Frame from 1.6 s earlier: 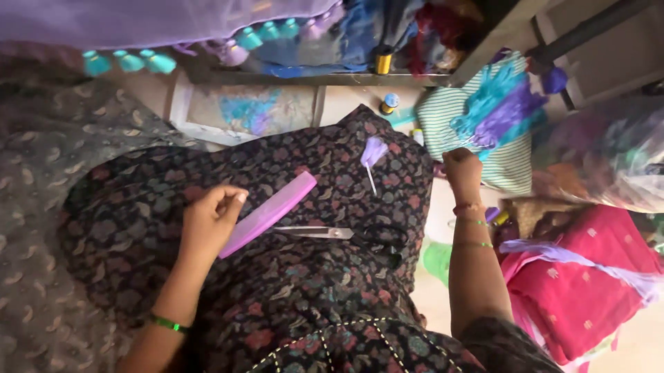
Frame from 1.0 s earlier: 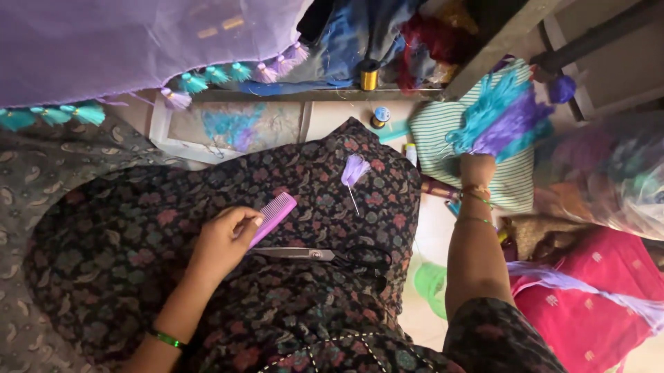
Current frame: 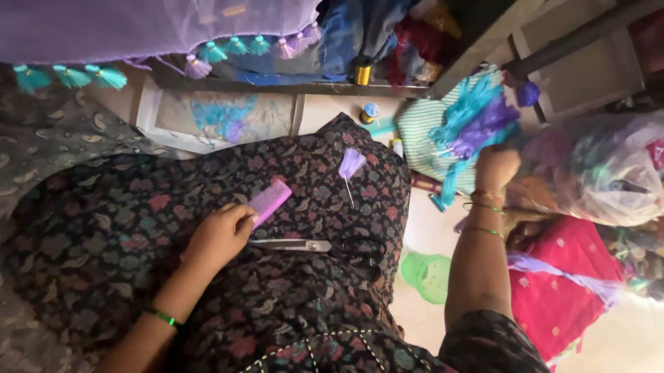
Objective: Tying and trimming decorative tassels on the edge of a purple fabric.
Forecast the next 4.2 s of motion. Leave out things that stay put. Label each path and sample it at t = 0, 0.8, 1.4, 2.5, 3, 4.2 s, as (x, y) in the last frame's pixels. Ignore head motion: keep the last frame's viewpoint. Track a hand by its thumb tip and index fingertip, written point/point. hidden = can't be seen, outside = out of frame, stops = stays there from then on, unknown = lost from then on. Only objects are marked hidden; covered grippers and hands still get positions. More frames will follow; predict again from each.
pink comb: (266, 205) (256, 213) (234, 234) stops
long lavender thread bundle on a needle: hidden (282, 218) (334, 178) (252, 160) (296, 178) (352, 108)
left hand: (252, 218)/(250, 214) (267, 243)/(257, 247) (246, 213)/(248, 198) (318, 91)/(320, 81) (291, 117)/(308, 121) (300, 188)/(301, 190)
right hand: (495, 144)/(494, 147) (340, 172)/(339, 172) (527, 109)/(511, 93) (339, 45)/(357, 51) (317, 86)/(331, 80) outside/(370, 10)

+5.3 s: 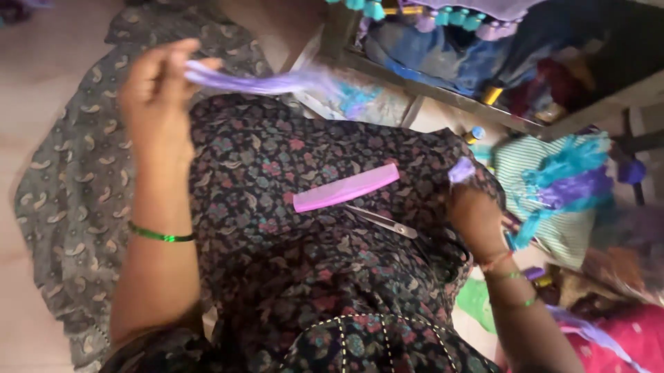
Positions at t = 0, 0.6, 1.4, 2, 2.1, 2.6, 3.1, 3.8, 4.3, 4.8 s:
pink comb: (345, 188) (345, 188) (353, 173) (569, 317) (564, 311) (585, 205) (509, 201) (523, 204) (477, 197) (545, 216)
long lavender thread bundle on a needle: (259, 83) (81, 172) (128, 149) (487, 212) (469, 204) (461, 210) (449, 212) (445, 212) stops
short lavender tassel on a needle: (461, 171) (215, 149) (203, 179) stops
left hand: (176, 55)/(184, 48) (15, 158)/(8, 152) (229, 93)/(239, 83) (489, 204)/(503, 204) (463, 175)/(477, 181) (400, 182)/(412, 178) (395, 194)/(398, 202) (381, 188)/(385, 199) (391, 207)/(393, 214) (381, 195)/(384, 203)
right hand: (439, 198)/(456, 203) (254, 167)/(264, 162) (388, 200)/(386, 186) (493, 226)/(479, 216) (498, 231)/(488, 230) (583, 233)/(562, 236) (504, 234)/(518, 228) (511, 231)/(521, 233) (491, 235)/(502, 231) (520, 242)/(524, 239)

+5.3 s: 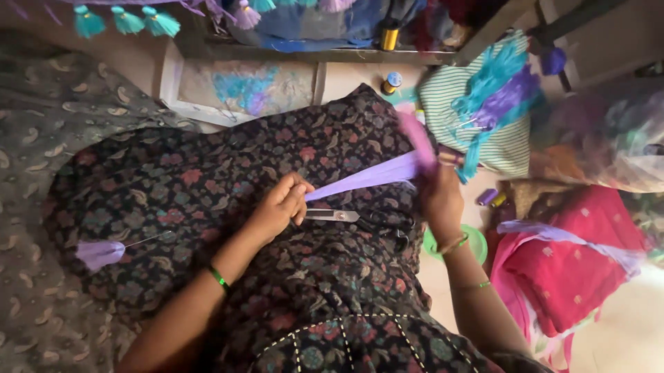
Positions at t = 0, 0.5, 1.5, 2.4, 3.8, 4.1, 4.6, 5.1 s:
pink comb: (419, 145) (398, 166) (384, 168) (451, 158) (307, 231) stops
long lavender thread bundle on a needle: (365, 178) (369, 181) (361, 181) (367, 178) (109, 131) (299, 183) (366, 131) (403, 137)
purple fabric with tasseled edge: (145, 3) (145, 3) (145, 3) (145, 3) (145, 3) (145, 3) (145, 3) outside
left hand: (304, 188)/(310, 195) (302, 189)/(310, 195) (306, 199)/(312, 205) (303, 198)/(308, 204) (218, 147)/(221, 144) (288, 179)/(286, 167) (277, 165)/(270, 166) (253, 73)/(249, 49)
right hand: (433, 178)/(440, 166) (434, 196)/(437, 179) (428, 197)/(427, 189) (456, 193)/(460, 187) (383, 188)/(378, 171) (305, 177)/(295, 161) (609, 32)/(581, 35) (433, 74)/(440, 56)

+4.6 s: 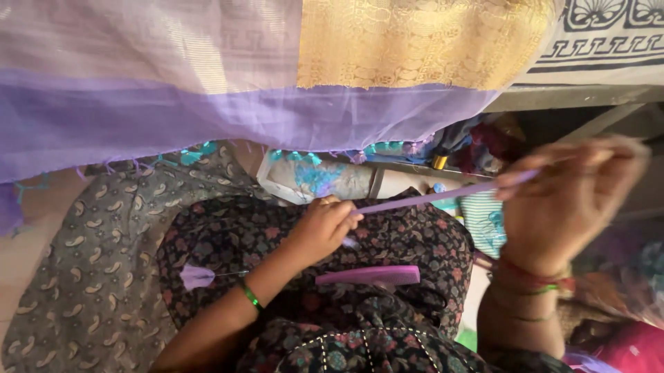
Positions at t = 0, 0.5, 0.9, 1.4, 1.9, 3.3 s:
long lavender thread bundle on a needle: (431, 198) (459, 204) (371, 189) hidden hidden (368, 196)
purple fabric with tasseled edge: (296, 98) (309, 95) (313, 97) (311, 99) (310, 99) (290, 97)
left hand: (356, 218)/(349, 219) (358, 152)/(357, 139) (363, 178)/(362, 175) (365, 189)/(361, 183) (366, 191)/(360, 185) (364, 164)/(389, 168)
right hand: (601, 149)/(586, 150) (483, 164)/(488, 153) (393, 188)/(389, 177) (401, 180)/(384, 170) (389, 178)/(386, 169) (387, 173)/(390, 163)

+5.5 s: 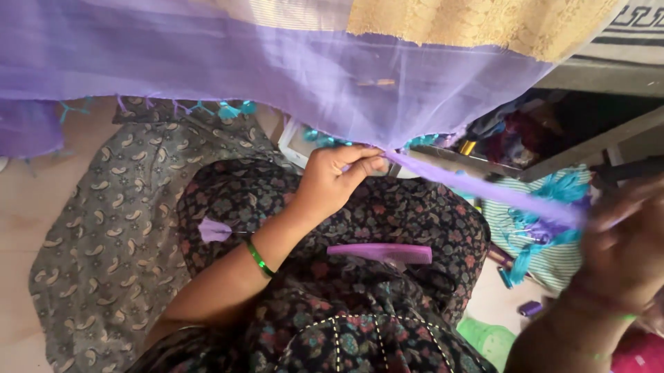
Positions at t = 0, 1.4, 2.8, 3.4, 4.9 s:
pink comb: (380, 252) (380, 252) (380, 252) (380, 252) (440, 181)
long lavender thread bundle on a needle: (486, 190) (390, 163) (369, 181) (368, 176) (376, 161)
purple fabric with tasseled edge: (334, 60) (333, 50) (339, 53) (391, 100) (338, 44)
left hand: (376, 162)/(382, 151) (393, 142)/(395, 153) (368, 172)/(364, 160) (396, 144)/(404, 145) (389, 136)/(393, 142)

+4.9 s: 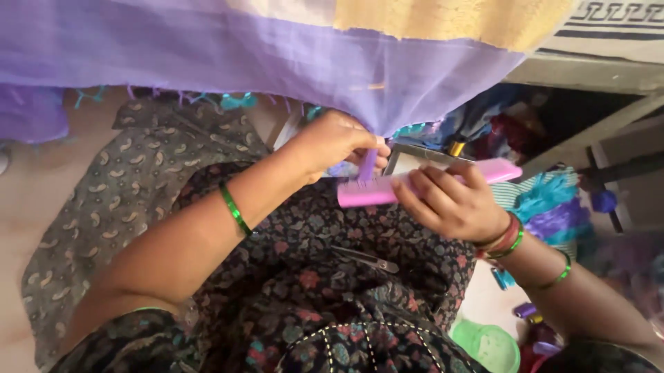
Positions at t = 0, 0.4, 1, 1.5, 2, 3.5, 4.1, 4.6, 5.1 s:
pink comb: (427, 183) (430, 188) (429, 173) (366, 248) (349, 241) stops
long lavender thread bundle on a needle: (367, 168) (370, 171) (359, 196) (364, 165) (374, 172) (362, 181) (358, 184) stops
purple fabric with tasseled edge: (330, 54) (332, 59) (332, 66) (333, 62) (338, 60) (324, 68) stops
left hand: (380, 143)/(383, 149) (384, 146)/(387, 152) (380, 147)/(382, 153) (376, 142)/(383, 152) (373, 181)/(375, 179) (374, 160)/(380, 159) stops
right hand: (412, 186)/(399, 175) (414, 190)/(400, 181) (419, 177)/(406, 161) (365, 266)/(360, 247) (389, 147)/(384, 159) (564, 5)/outside (536, 81)/(528, 79) (587, 15)/(588, 18) (493, 97)/(517, 87)

